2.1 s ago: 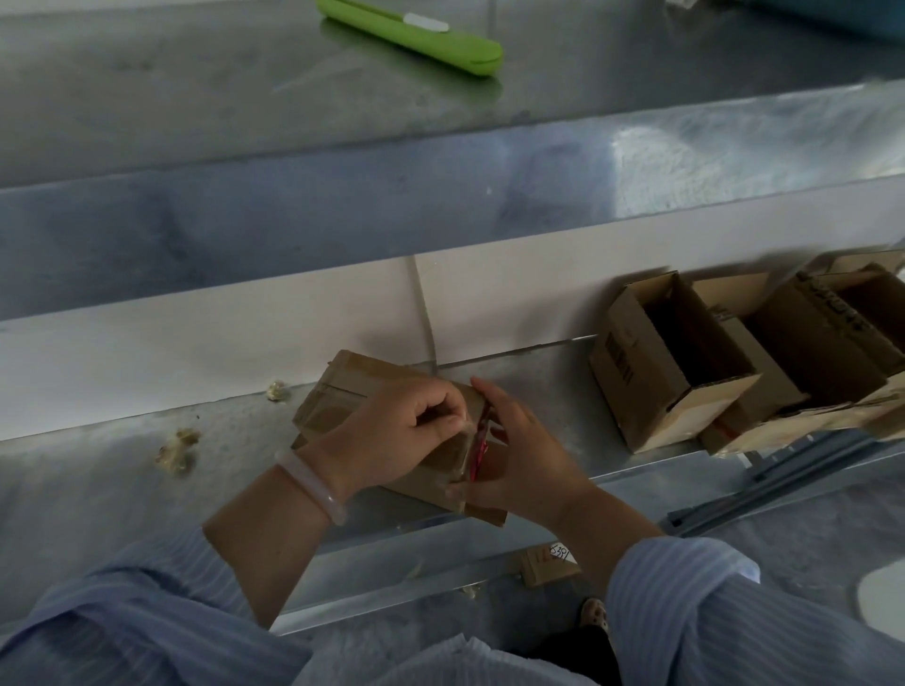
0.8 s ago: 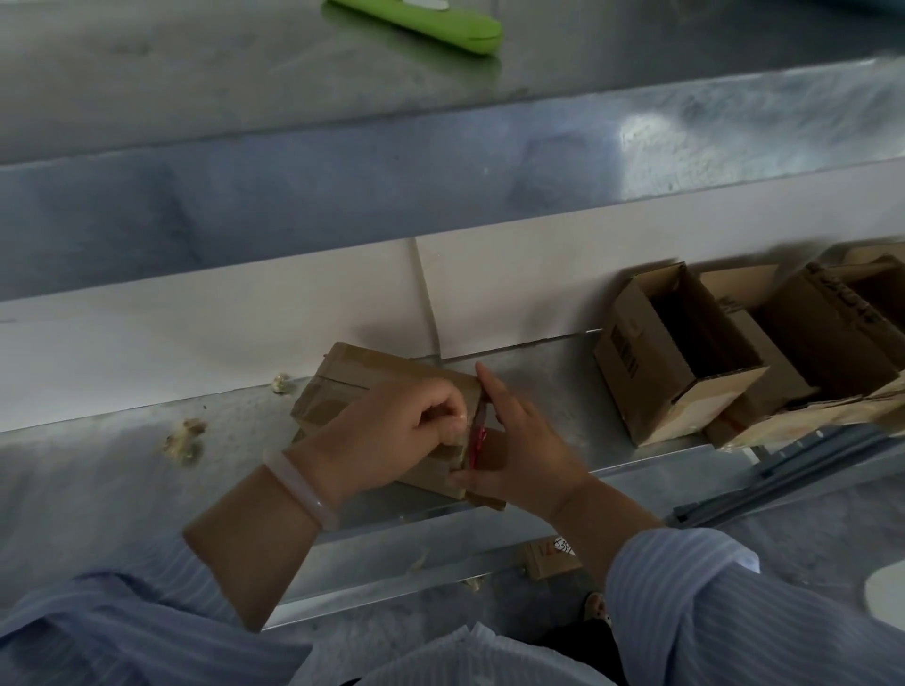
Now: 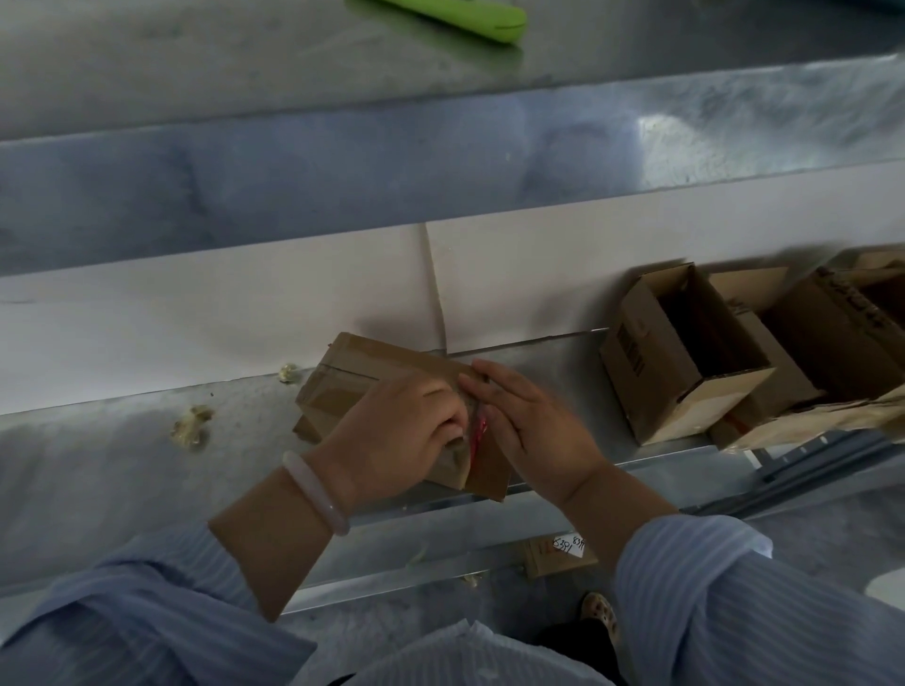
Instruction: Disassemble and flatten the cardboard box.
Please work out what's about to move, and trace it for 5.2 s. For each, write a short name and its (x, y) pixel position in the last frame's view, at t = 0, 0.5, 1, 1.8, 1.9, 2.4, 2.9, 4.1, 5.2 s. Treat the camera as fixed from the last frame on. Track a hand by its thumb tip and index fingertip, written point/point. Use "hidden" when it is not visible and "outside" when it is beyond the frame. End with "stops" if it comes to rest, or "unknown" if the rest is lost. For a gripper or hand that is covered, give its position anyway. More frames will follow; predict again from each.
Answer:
small brown cardboard box: (396, 412) (392, 410) (387, 411) (386, 410) (385, 410) (387, 410) (388, 408) (378, 409) (402, 418)
small scrap of clear tape: hidden (451, 446) (443, 456) (442, 465) (442, 466) (442, 471) (439, 468) (387, 472) (259, 398)
left hand: (463, 421)/(457, 434) (447, 438)/(446, 444) (434, 446)/(439, 456) (456, 448)/(445, 450) (458, 448)/(445, 452) (438, 470)/(419, 489) (432, 459)/(421, 464) (395, 472)/(383, 489) (243, 406)/(257, 401)
right hand: (485, 405)/(462, 376) (474, 406)/(459, 377) (457, 420)/(455, 383) (458, 418)/(453, 380) (458, 418)/(453, 381) (453, 418)/(452, 381) (455, 415)/(453, 380) (441, 411)/(421, 389) (465, 433)/(443, 398)

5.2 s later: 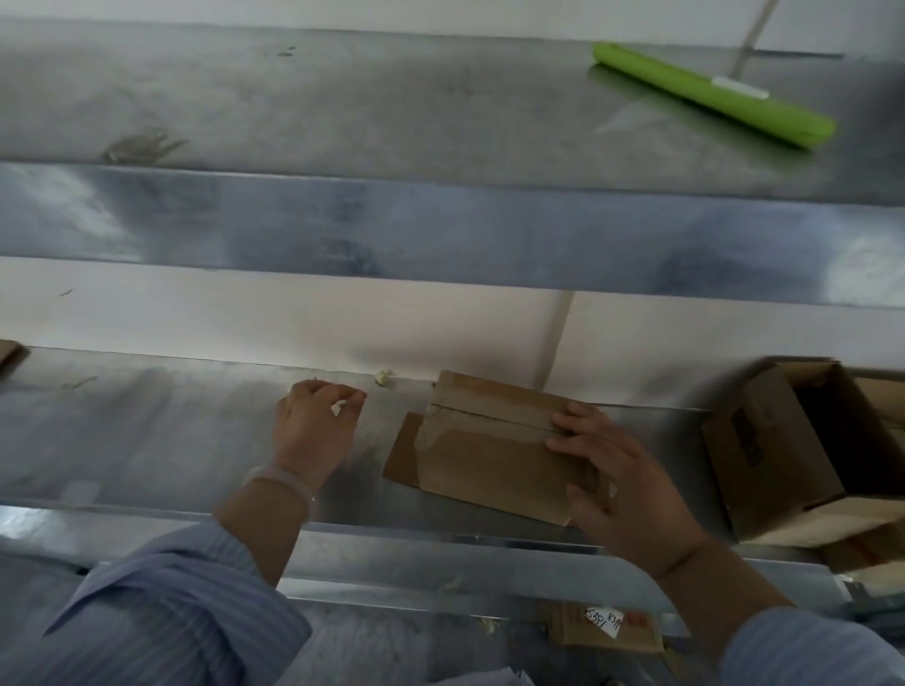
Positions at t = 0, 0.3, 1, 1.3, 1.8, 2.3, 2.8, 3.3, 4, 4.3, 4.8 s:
small scrap of clear tape: (362, 395) (360, 396) (354, 400) (351, 401) hidden hidden hidden hidden (348, 427) stops
left hand: (348, 398)/(359, 397) (353, 396)/(354, 383) (354, 402)/(348, 402) (347, 399)/(351, 398) (354, 394)/(351, 396) (359, 402)/(362, 392) (361, 403)/(354, 393) (338, 394)/(336, 390) (446, 417)/(454, 399) (452, 428)/(458, 412) (433, 426)/(449, 440)
right hand: (564, 482)/(547, 440) (564, 485)/(547, 440) (565, 485)/(548, 442) (562, 460)/(548, 442) (560, 461)/(549, 441) (558, 462)/(550, 439) (559, 463)/(550, 440) (559, 463)/(549, 442) (562, 464)/(552, 440) (576, 448)/(581, 404) (492, 472)/(505, 398)

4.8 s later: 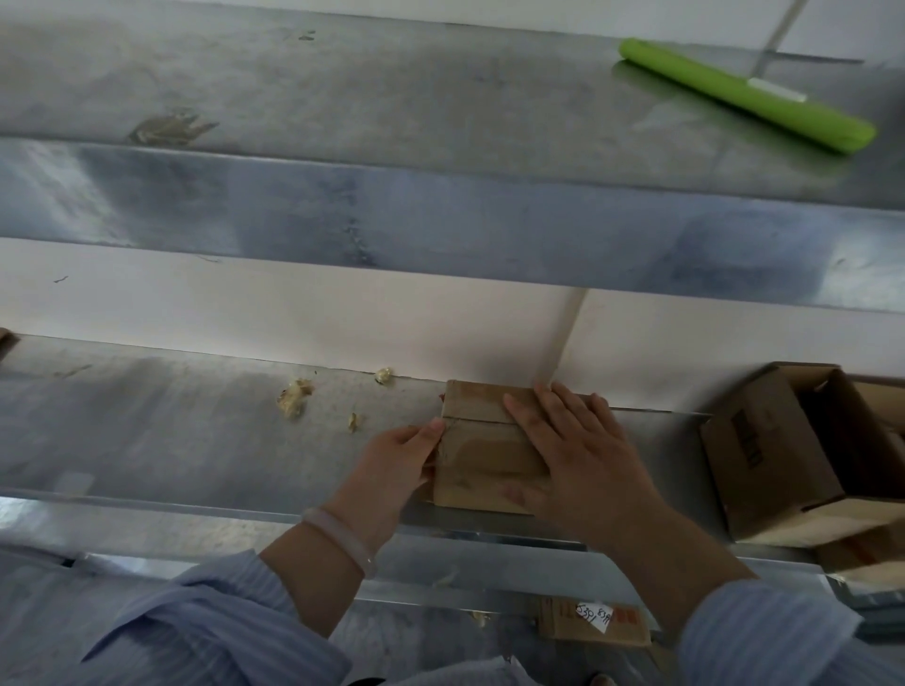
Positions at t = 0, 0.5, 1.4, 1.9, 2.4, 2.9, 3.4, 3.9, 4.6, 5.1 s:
left hand: (438, 422)/(453, 436) (440, 451)/(449, 436) (424, 418)/(430, 398) (488, 428)/(501, 391) (458, 416)/(456, 402) (458, 428)/(453, 407) (410, 417)/(428, 424) (400, 426)/(416, 422) (381, 427)/(396, 422) (364, 418)/(382, 401)
right hand: (498, 469)/(510, 395) (502, 483)/(515, 408) (502, 472)/(521, 406) (504, 476)/(522, 411) (501, 475)/(520, 408) stops

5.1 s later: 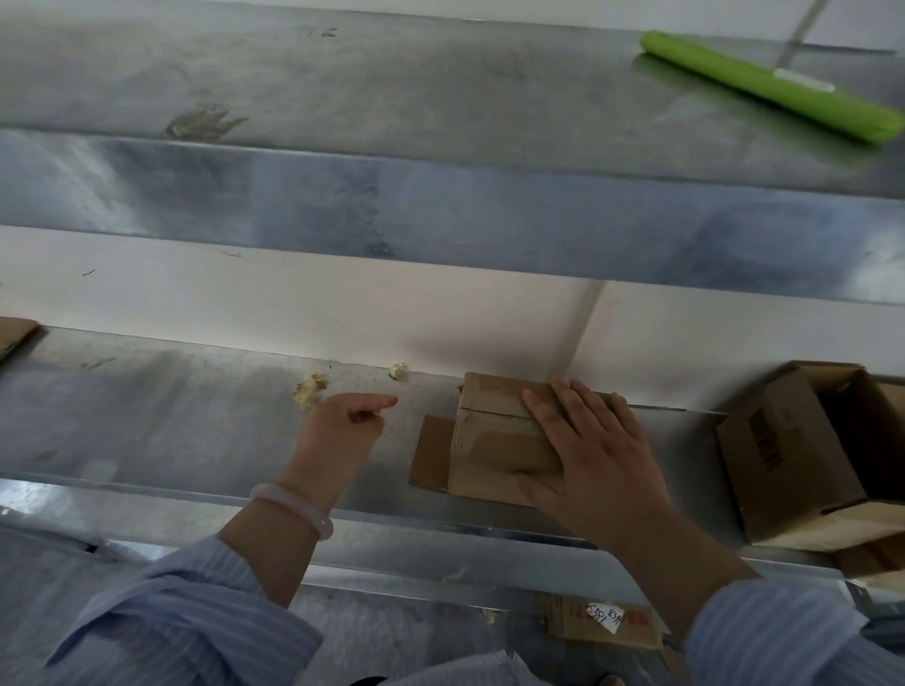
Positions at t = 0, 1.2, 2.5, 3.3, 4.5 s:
small brown cardboard box: (529, 441) (520, 398) (586, 422) (579, 419) (585, 424)
left hand: (379, 412)/(396, 396) (513, 388)/(519, 338) (630, 436)/(588, 368) (636, 426)/(586, 371) (644, 441)/(596, 378)
right hand: (514, 473)/(534, 400) (574, 448)/(602, 375) (654, 417)/(661, 380) (668, 392)/(663, 392) (670, 397)/(656, 389)

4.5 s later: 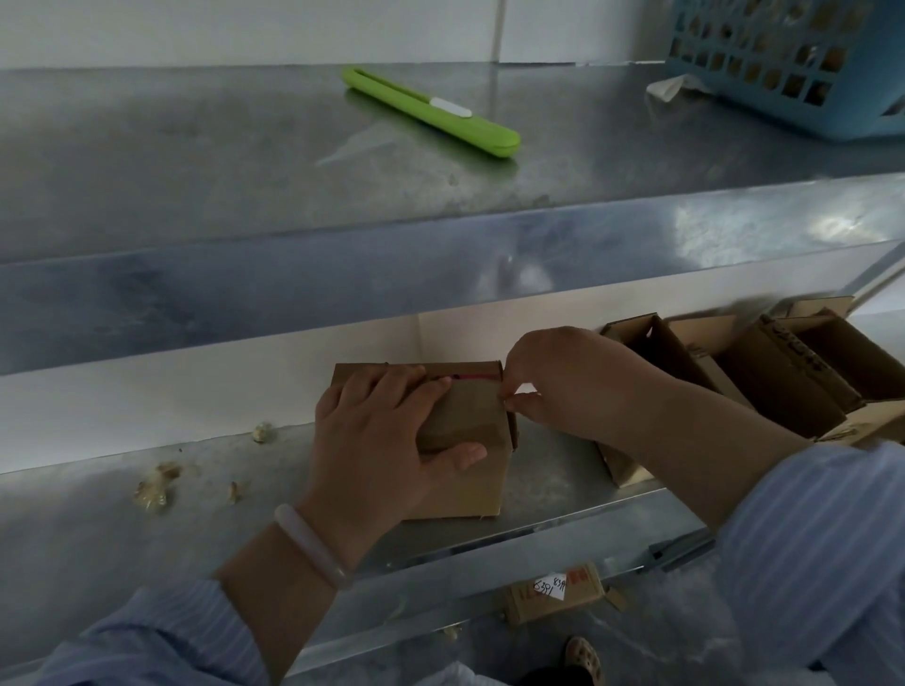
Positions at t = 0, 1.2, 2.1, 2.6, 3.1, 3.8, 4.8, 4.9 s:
right hand: (498, 388)/(490, 382) (504, 399)/(495, 380) (512, 400)/(521, 397) (506, 396)/(503, 393) (534, 415)/(531, 402) (513, 413)/(503, 391) (507, 388)/(517, 401) (514, 389)/(520, 404)

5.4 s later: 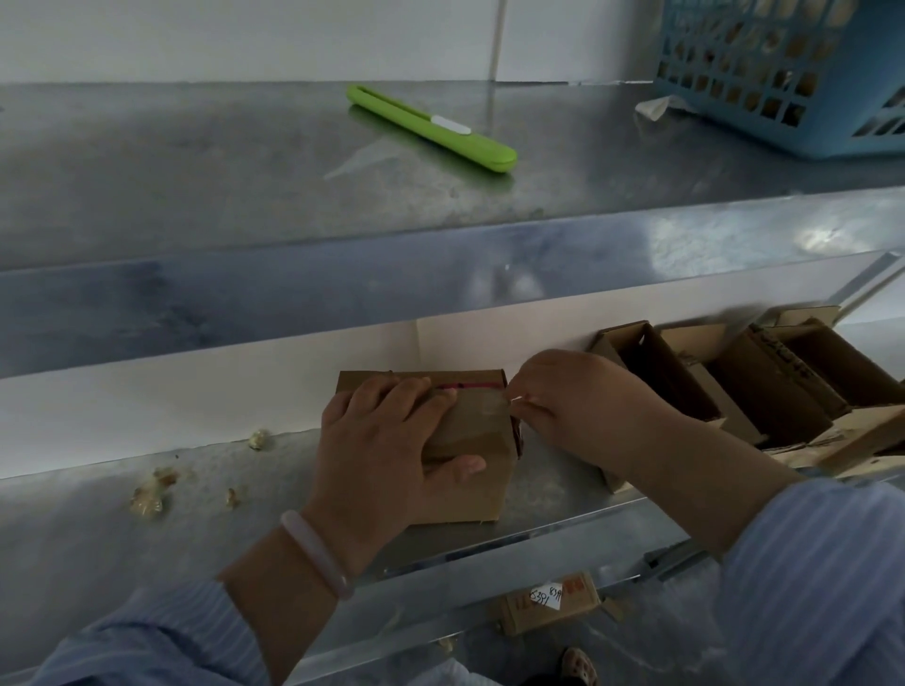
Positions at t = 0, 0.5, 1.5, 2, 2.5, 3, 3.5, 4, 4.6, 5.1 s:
small brown cardboard box: (433, 444) (436, 442) (439, 444) (443, 443) (421, 443) (425, 448) (430, 471) (426, 473) (432, 470) (437, 471)
strip of clear packing tape: hidden hidden hidden hidden (479, 383) (408, 381) (361, 445) (438, 421) (405, 445) (453, 415)
left hand: (479, 450)/(441, 398) (480, 449)/(442, 395) (484, 454)/(446, 399) (491, 451)/(453, 397) (462, 444)/(424, 393) (424, 428)/(381, 357) (370, 485)/(370, 436) (368, 484)/(363, 441) (374, 486)/(375, 453) (396, 474)/(386, 440)
right hand: (508, 401)/(497, 398) (539, 429)/(537, 419) (505, 400)/(504, 406) (510, 397)/(518, 401) (484, 383)/(491, 390) (414, 369)/(416, 379) (365, 444)/(367, 448) (467, 383)/(466, 380) (408, 442)/(409, 452) (470, 397)/(470, 404)

